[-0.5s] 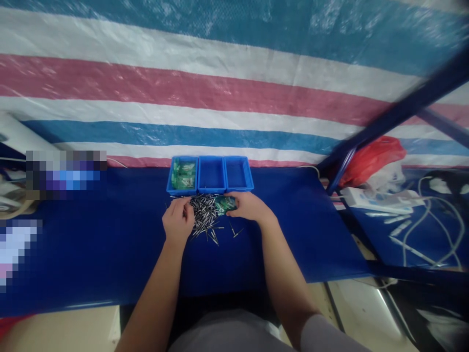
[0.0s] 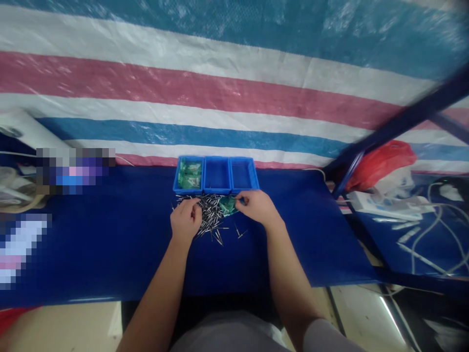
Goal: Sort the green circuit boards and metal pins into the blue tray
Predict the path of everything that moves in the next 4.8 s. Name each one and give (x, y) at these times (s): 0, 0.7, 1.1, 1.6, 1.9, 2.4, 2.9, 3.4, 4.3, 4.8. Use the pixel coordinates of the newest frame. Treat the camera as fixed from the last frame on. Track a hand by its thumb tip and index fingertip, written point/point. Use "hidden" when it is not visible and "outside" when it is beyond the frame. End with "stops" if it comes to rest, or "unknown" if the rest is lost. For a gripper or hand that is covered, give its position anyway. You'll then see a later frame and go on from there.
green circuit board in clear bag: (229, 204) (209, 201) (207, 199) (206, 200) (207, 199) (206, 201) (208, 200) stops
left hand: (196, 206)/(200, 200) (203, 206)/(201, 202) (200, 207)/(202, 199) (199, 204)/(192, 193) (200, 206)/(195, 196) (199, 204)/(195, 193) (199, 205)/(202, 199) (199, 204)/(198, 196) stops
right hand: (238, 202)/(235, 201) (215, 198)/(211, 199) (213, 200)/(212, 196) (212, 199)/(213, 198) (214, 200)/(214, 198) (213, 200)/(214, 200) (217, 194)/(214, 199) (214, 199)/(216, 191) (215, 198)/(217, 196) (215, 199)/(216, 197)

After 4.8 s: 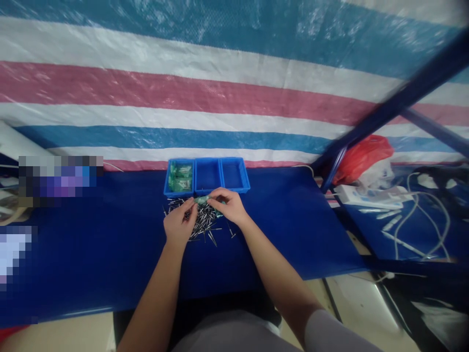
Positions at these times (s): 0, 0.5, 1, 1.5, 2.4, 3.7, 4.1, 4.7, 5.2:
green circuit board in clear bag: (202, 200) (202, 202) (202, 202) (203, 206) (195, 194) (199, 198) (198, 195) (197, 188) (181, 174)
left hand: (194, 206)/(192, 198) (193, 208)/(196, 203) (194, 208)/(194, 202) (196, 208)/(191, 197) (193, 209)/(194, 205) (192, 209)/(189, 199) (191, 210)/(191, 204) (188, 195)/(188, 191) (176, 169)/(177, 169)
right hand: (207, 201)/(208, 199) (211, 195)/(206, 196) (207, 201)/(212, 199) (206, 203)/(208, 198) (205, 206)/(206, 201) (208, 199)/(206, 197) (206, 204)/(206, 200) (210, 194)/(209, 188) (210, 194)/(207, 191)

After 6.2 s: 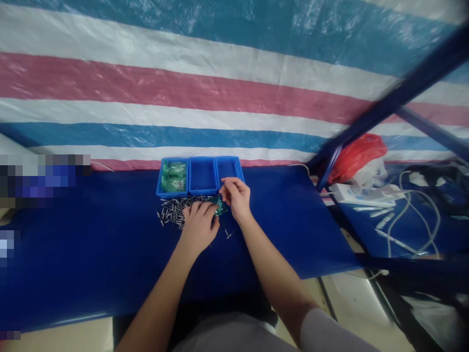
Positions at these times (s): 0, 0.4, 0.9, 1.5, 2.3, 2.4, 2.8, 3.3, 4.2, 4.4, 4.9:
green circuit board in clear bag: (219, 206) (220, 208) (221, 206) (222, 205) (217, 200) (208, 195) (195, 198) (192, 203) stops
pile of metal pins: (182, 212) (179, 215) (194, 221) stops
left hand: (217, 216)/(220, 208) (215, 213)/(218, 208) (216, 210)/(220, 210) (223, 211)/(221, 207) (213, 203)/(214, 200) (204, 200)/(202, 195) (190, 202)/(186, 195) (182, 205)/(180, 200) (182, 207)/(180, 204) (181, 206)/(178, 202) (183, 208)/(181, 205)
right hand: (226, 180)/(222, 182) (223, 182)/(219, 183) (223, 181)/(219, 183) (223, 181)/(220, 182) (225, 181)/(221, 181) (220, 184)/(218, 181) (201, 199)/(202, 189) (199, 201)/(201, 198) (200, 200)/(200, 200) (200, 200)/(200, 199) (203, 197)/(199, 196)

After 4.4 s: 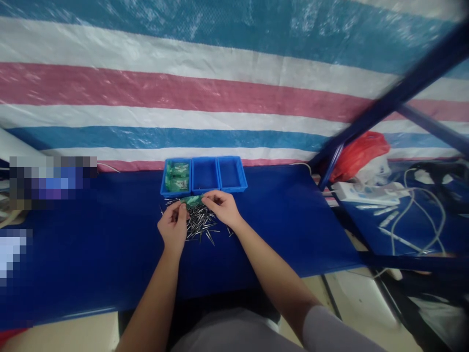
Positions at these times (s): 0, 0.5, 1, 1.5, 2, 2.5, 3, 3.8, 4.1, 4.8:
green circuit board in clear bag: (192, 201) (194, 202) (193, 199) (193, 200) (197, 201) (196, 205) (193, 203) (195, 201) (195, 200) (205, 203)
right hand: (202, 199)/(202, 199) (205, 196)/(201, 195) (202, 199)/(208, 196) (203, 199)/(204, 197) (207, 196)/(204, 196) (204, 199)/(207, 196) (203, 200)/(204, 199) (203, 199)/(202, 198) (206, 197)/(202, 196) (203, 201)/(206, 187)

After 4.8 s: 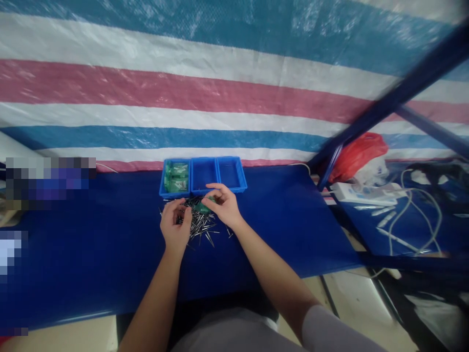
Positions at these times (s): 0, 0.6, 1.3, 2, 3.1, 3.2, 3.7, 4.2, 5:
green circuit board in clear bag: (204, 204) (196, 206) (193, 201) (190, 196) (178, 181) stops
pile of metal pins: (198, 219) (198, 219) (198, 219) (198, 219) (198, 219) (198, 219) (198, 219) (189, 215) (189, 214)
left hand: (189, 209)/(184, 200) (188, 210)/(187, 204) (188, 209)/(183, 209) (186, 209)/(186, 205) (169, 184)/(176, 182) (171, 187)/(176, 185) (184, 196)/(186, 191) (220, 249)/(202, 219) (223, 228)/(209, 199)
right hand: (203, 202)/(206, 188) (201, 201)/(201, 196) (199, 203)/(203, 203) (200, 203)/(197, 193) (206, 197)/(202, 194) (206, 197)/(201, 195) (207, 197)/(203, 195) (221, 189)/(218, 185) (231, 232)/(229, 227)

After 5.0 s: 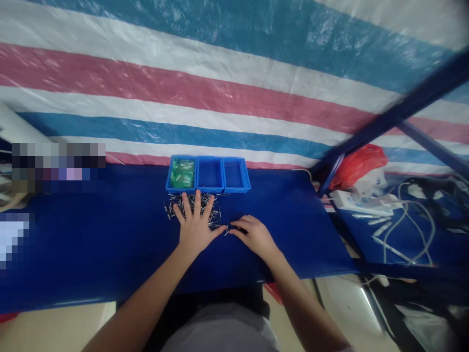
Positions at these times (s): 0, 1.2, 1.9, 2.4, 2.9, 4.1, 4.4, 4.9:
left hand: (224, 226)/(213, 196) (209, 220)/(209, 207) (211, 227)/(215, 220) (212, 226)/(216, 218) (210, 225)/(216, 220) stops
right hand: (231, 230)/(230, 224) (211, 236)/(216, 216) (217, 221)/(218, 214) (216, 220)/(219, 220) (216, 222)/(218, 220) (226, 221)/(216, 218) (226, 220)/(216, 217) (226, 220)/(219, 224)

